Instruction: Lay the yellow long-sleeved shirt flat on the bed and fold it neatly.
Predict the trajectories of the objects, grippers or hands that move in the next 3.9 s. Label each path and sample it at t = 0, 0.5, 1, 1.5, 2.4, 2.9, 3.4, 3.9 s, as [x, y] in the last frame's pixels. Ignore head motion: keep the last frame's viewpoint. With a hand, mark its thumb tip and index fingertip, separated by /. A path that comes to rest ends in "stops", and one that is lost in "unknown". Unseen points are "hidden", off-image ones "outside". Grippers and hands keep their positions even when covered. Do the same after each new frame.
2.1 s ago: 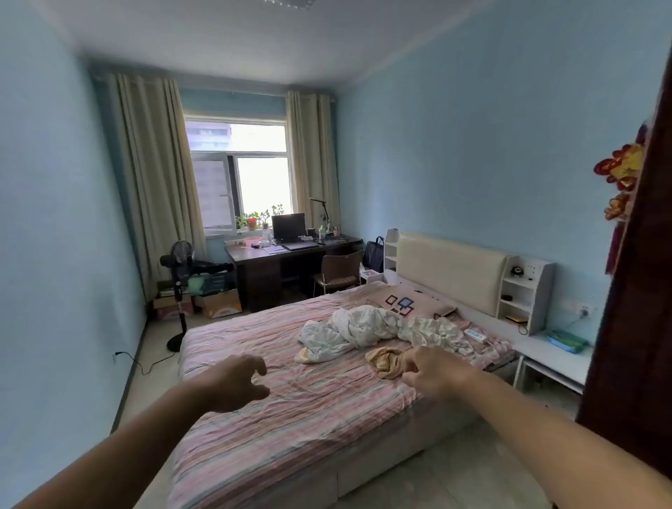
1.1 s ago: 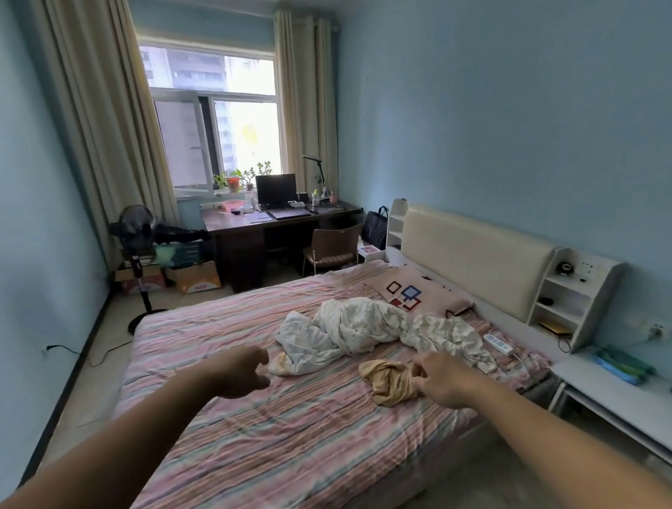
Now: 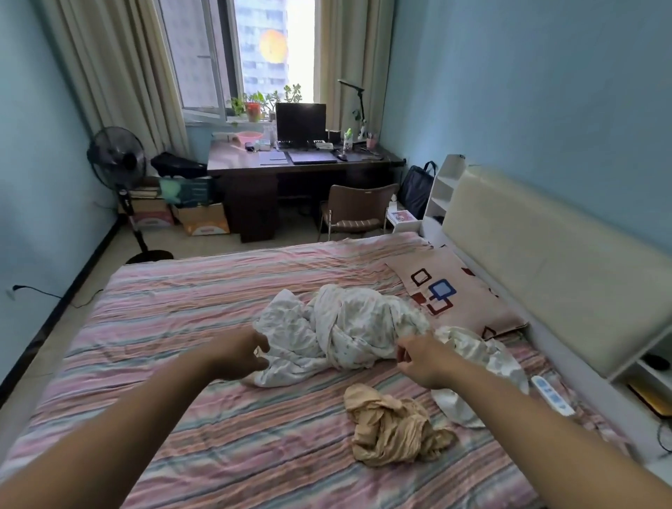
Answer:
yellow long-sleeved shirt: [393, 427] [393, 427] [393, 427] [383, 424] [385, 428] [399, 404] [400, 358] [368, 334]
left hand: [271, 360]/[270, 348] [286, 347]/[282, 338] [321, 380]/[313, 377] [346, 417]/[342, 418] [342, 410]/[336, 409] [356, 382]/[348, 378] [389, 369]/[371, 331] [332, 300]/[331, 301]
right hand: [399, 361]/[399, 361] [381, 344]/[381, 348] [397, 369]/[394, 370] [389, 405]/[393, 376] [392, 401]/[388, 407] [398, 358]/[395, 353] [401, 287]/[396, 288] [417, 270]/[414, 269]

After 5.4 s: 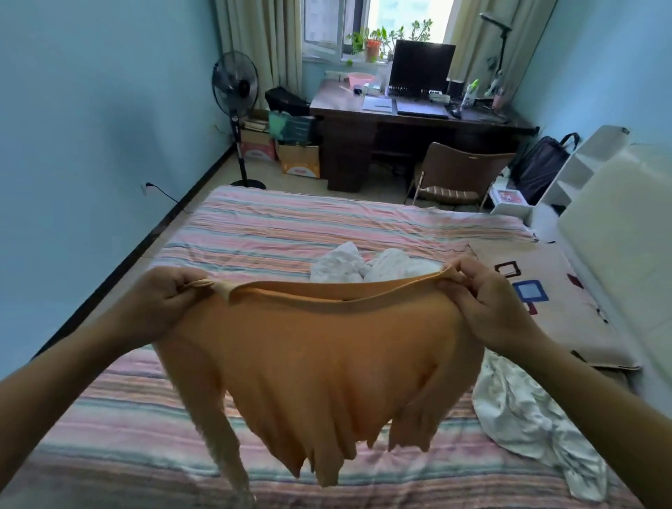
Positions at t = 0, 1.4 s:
yellow long-sleeved shirt: [326, 367] [271, 360]
left hand: [213, 284]/[227, 302] [217, 299]/[205, 307]
right hand: [440, 277]/[436, 285] [348, 295]/[356, 300]

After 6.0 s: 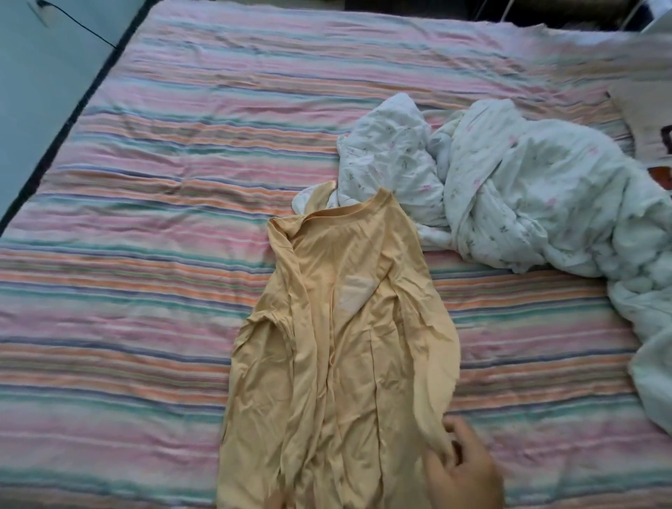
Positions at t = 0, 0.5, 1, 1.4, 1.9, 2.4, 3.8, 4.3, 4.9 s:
yellow long-sleeved shirt: hidden hidden [326, 364] [323, 364] [324, 343] [324, 288] [327, 266] [320, 318] [311, 391]

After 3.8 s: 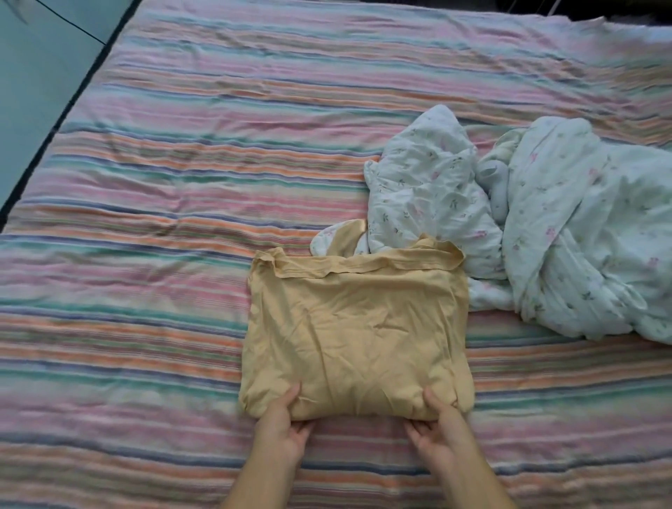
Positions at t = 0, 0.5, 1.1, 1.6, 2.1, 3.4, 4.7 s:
yellow long-sleeved shirt: [357, 336] [351, 411] outside outside outside outside outside

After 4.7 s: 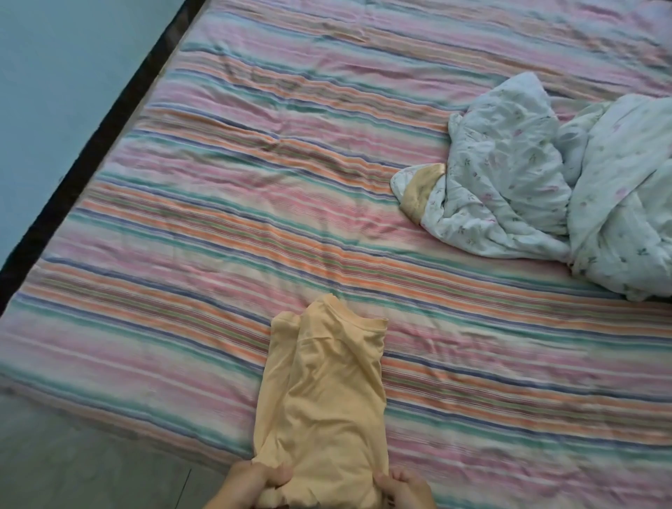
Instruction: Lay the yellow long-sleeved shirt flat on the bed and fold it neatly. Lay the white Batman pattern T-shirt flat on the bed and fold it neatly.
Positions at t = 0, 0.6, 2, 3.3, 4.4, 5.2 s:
yellow long-sleeved shirt: [323, 404] [320, 397] [131, 341] [144, 277] stops
left hand: [286, 452]/[244, 454] [289, 478]/[295, 446] [118, 383]/[115, 367] [239, 330]/[245, 310] outside/[649, 450] outside
right hand: [372, 487]/[386, 493] [341, 437]/[340, 447] [192, 269]/[197, 256] [371, 325]/[370, 310] outside outside

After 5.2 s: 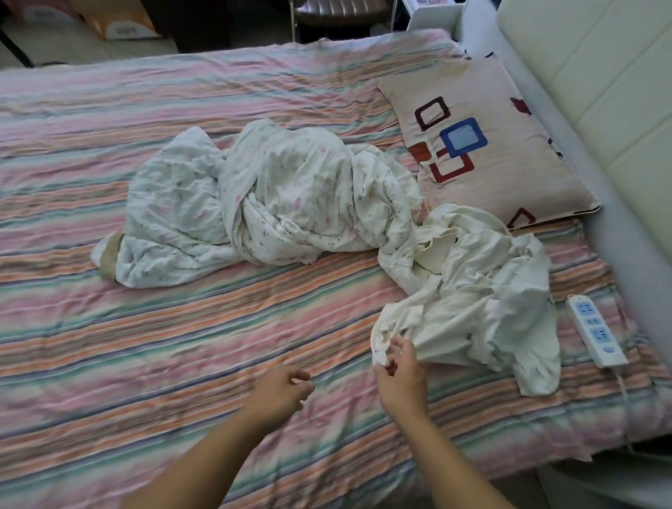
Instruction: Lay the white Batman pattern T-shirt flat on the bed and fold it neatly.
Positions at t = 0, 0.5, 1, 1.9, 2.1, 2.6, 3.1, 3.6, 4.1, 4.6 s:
white Batman T-shirt: [462, 313] [330, 428] [147, 456] hidden hidden hidden hidden hidden hidden hidden
left hand: [312, 381]/[310, 377] [270, 417]/[268, 413] [100, 412]/[116, 381] unknown
right hand: [379, 363]/[385, 343] [235, 450]/[216, 440] [186, 489]/[245, 428] outside outside unknown

